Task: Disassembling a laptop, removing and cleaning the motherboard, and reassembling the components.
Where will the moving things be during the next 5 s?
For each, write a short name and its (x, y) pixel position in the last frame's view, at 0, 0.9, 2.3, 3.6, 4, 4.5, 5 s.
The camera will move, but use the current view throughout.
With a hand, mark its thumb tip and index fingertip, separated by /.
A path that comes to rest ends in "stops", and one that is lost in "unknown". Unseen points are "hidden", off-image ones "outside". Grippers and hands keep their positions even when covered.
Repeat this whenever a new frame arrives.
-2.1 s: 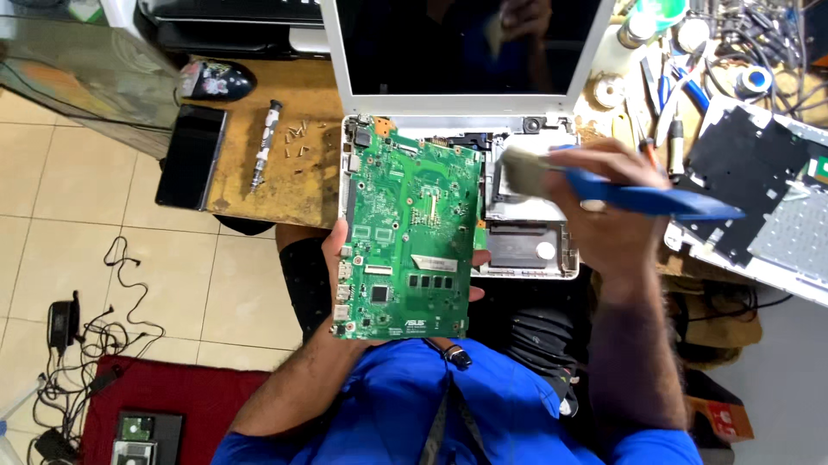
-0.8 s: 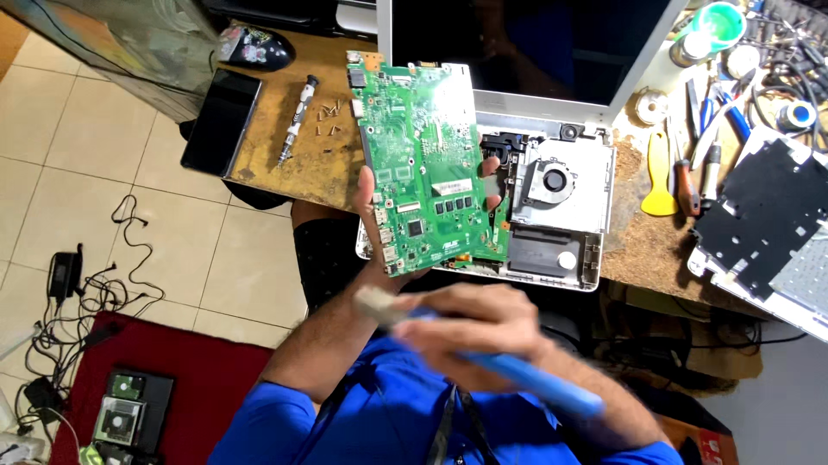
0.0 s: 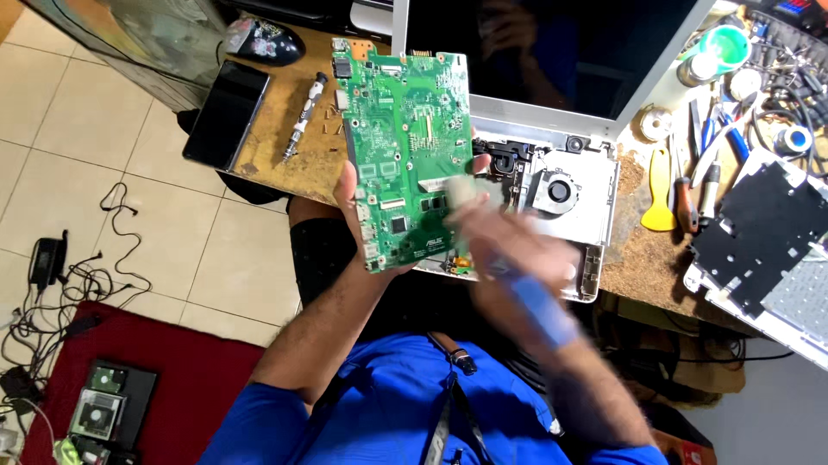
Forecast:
green laptop motherboard: (406, 152) (399, 142) (361, 176) (423, 214) (497, 217) (427, 207) (423, 196)
blue-handled paintbrush: (507, 265) (550, 238) (492, 234) (711, 138) stops
left hand: (344, 145)/(436, 122) (355, 164)/(407, 132) (303, 180)/(416, 126) (356, 197)/(389, 191) (377, 193)/(388, 195) (369, 169)/(373, 166) (370, 165)/(368, 146)
right hand: (482, 223)/(477, 215) (514, 286)/(500, 276) (455, 264)/(472, 246) (550, 192)/(561, 155) (539, 232)/(553, 187) (468, 213)/(482, 176) (457, 207)/(478, 169)

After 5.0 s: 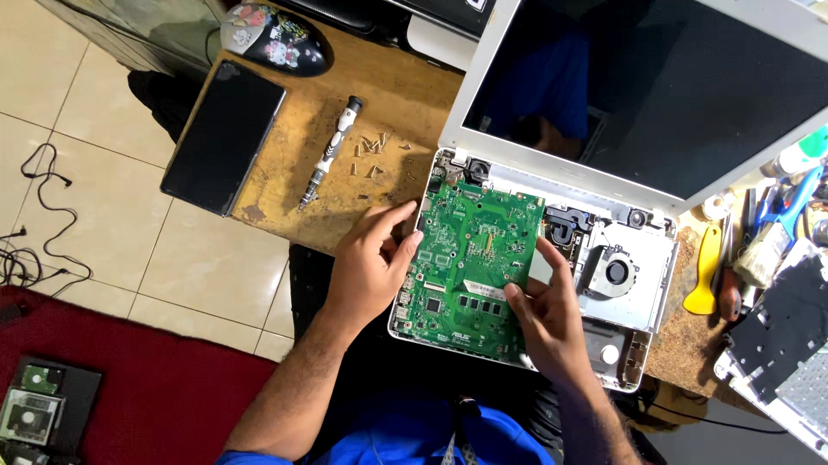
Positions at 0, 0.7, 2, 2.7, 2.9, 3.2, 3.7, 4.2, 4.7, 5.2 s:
left hand: (416, 232)/(414, 205) (422, 238)/(418, 210) (518, 291)/(530, 255) (516, 294)/(531, 240) (515, 293)/(529, 240) (517, 292)/(526, 240) (517, 294)/(527, 242) (518, 294)/(529, 241) (515, 293)/(527, 240) (518, 286)/(523, 228)
right hand: (511, 288)/(534, 239) (504, 297)/(536, 243) (546, 246)/(545, 213) (545, 206)/(545, 207) (547, 206)/(550, 210) (543, 204)/(550, 207) (547, 202)/(551, 209) (545, 200)/(552, 211) (550, 205)/(550, 205) (542, 242)/(541, 225)

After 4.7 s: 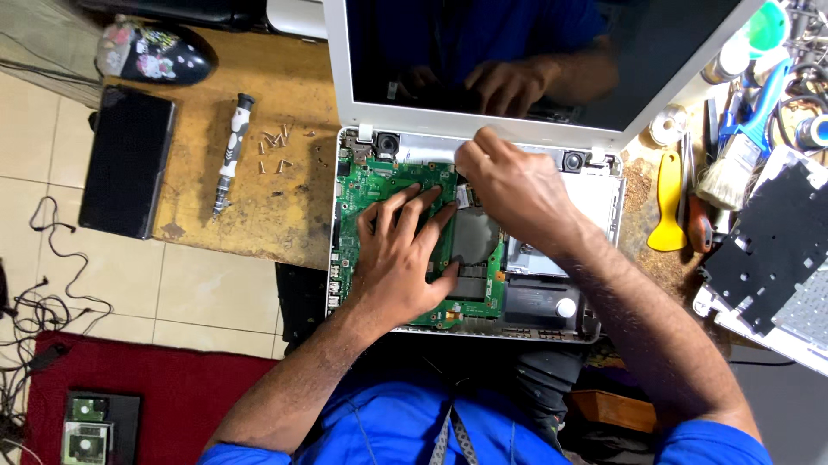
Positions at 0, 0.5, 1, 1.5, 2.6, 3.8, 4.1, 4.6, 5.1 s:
silver laptop cooling fan: hidden hidden hidden hidden hidden (516, 249) (486, 238) stops
silver optical drive: (589, 213) (589, 213) (589, 213) (589, 213) (589, 213) (589, 213) (589, 213) (589, 213) (576, 224)
left hand: (454, 265)/(452, 208) (452, 258)/(443, 196) (454, 270)/(453, 194) (454, 269)/(453, 204) (455, 263)/(449, 201) (438, 248)/(456, 194) (438, 246)/(456, 197) (478, 263)/(466, 225) (474, 263)/(474, 223)
right hand: (470, 167)/(474, 166) (470, 207)/(468, 190) (472, 212)/(471, 188) (472, 211)/(479, 209) (469, 205)/(471, 198) (510, 277)/(524, 216) (490, 272)/(490, 211) (488, 262)/(494, 208) (569, 250)/(617, 221)

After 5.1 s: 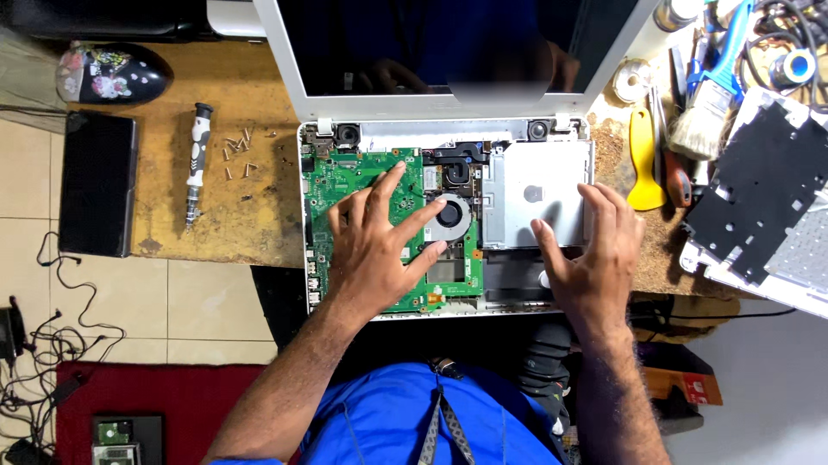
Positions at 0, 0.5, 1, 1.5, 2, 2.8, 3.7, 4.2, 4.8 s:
left hand: (444, 245)/(441, 205) (437, 244)/(437, 208) (357, 247)/(359, 231) (328, 240)/(336, 236) stops
right hand: (539, 221)/(582, 186) (525, 220)/(575, 183) (441, 206)/(441, 191) (424, 191)/(427, 190) (421, 191)/(423, 190) (420, 191)/(423, 194) (418, 192)/(421, 192) (421, 194)/(423, 201) (417, 199)/(415, 193)

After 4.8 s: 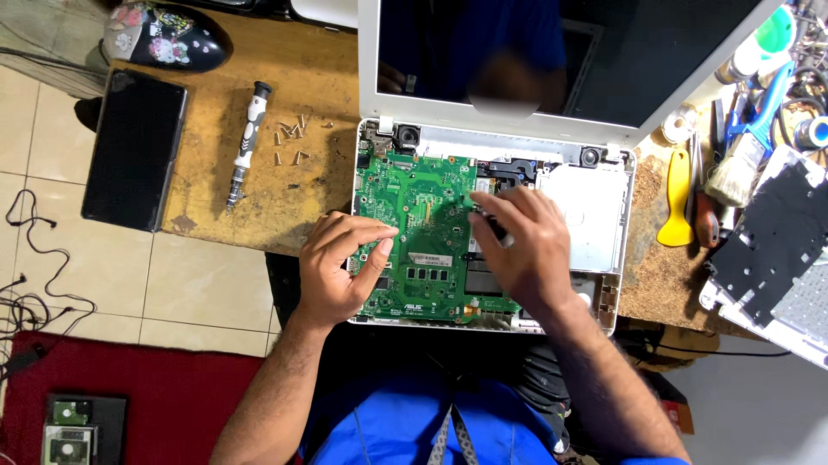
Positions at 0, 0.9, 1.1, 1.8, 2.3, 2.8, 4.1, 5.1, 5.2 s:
white and grey precision screwdriver: (247, 143) (247, 143) (247, 143) (233, 131) (483, 223) (527, 222) (618, 237) (575, 193) (573, 191)
left hand: (388, 238)/(397, 234) (389, 238)/(397, 236) (381, 239)/(387, 236) (238, 174)/(225, 172) (349, 210)/(346, 200) (334, 176)/(326, 179) (500, 239)/(494, 228) (477, 204)/(494, 160) (475, 203)/(496, 160)
right hand: (474, 211)/(471, 205) (499, 204)/(489, 189) (491, 214)/(486, 192) (468, 229)/(471, 200) (474, 236)/(460, 217) (529, 225)/(513, 212) (602, 233)/(687, 226) (547, 205)/(583, 166) (545, 204)/(579, 166)

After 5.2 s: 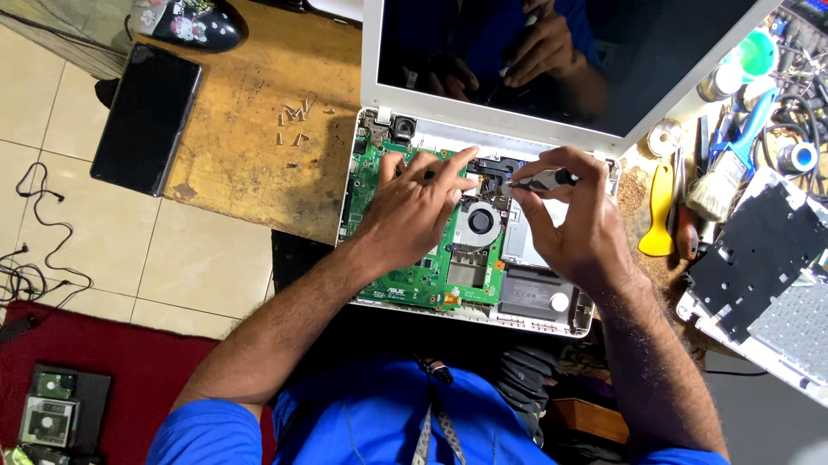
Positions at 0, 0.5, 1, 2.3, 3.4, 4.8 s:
white and grey precision screwdriver: (546, 180) (523, 177) hidden (493, 169) (424, 149) (423, 147)
left hand: (456, 189)/(480, 150) (499, 221)/(504, 176) (491, 196)/(493, 177) (445, 215)/(448, 193) (376, 156)/(373, 148) (377, 155)/(369, 151)
right hand: (519, 190)/(550, 153) (492, 195)/(516, 163) (502, 168)/(518, 182) (492, 178)/(500, 158) (405, 152)/(402, 140) (403, 145)/(417, 134)

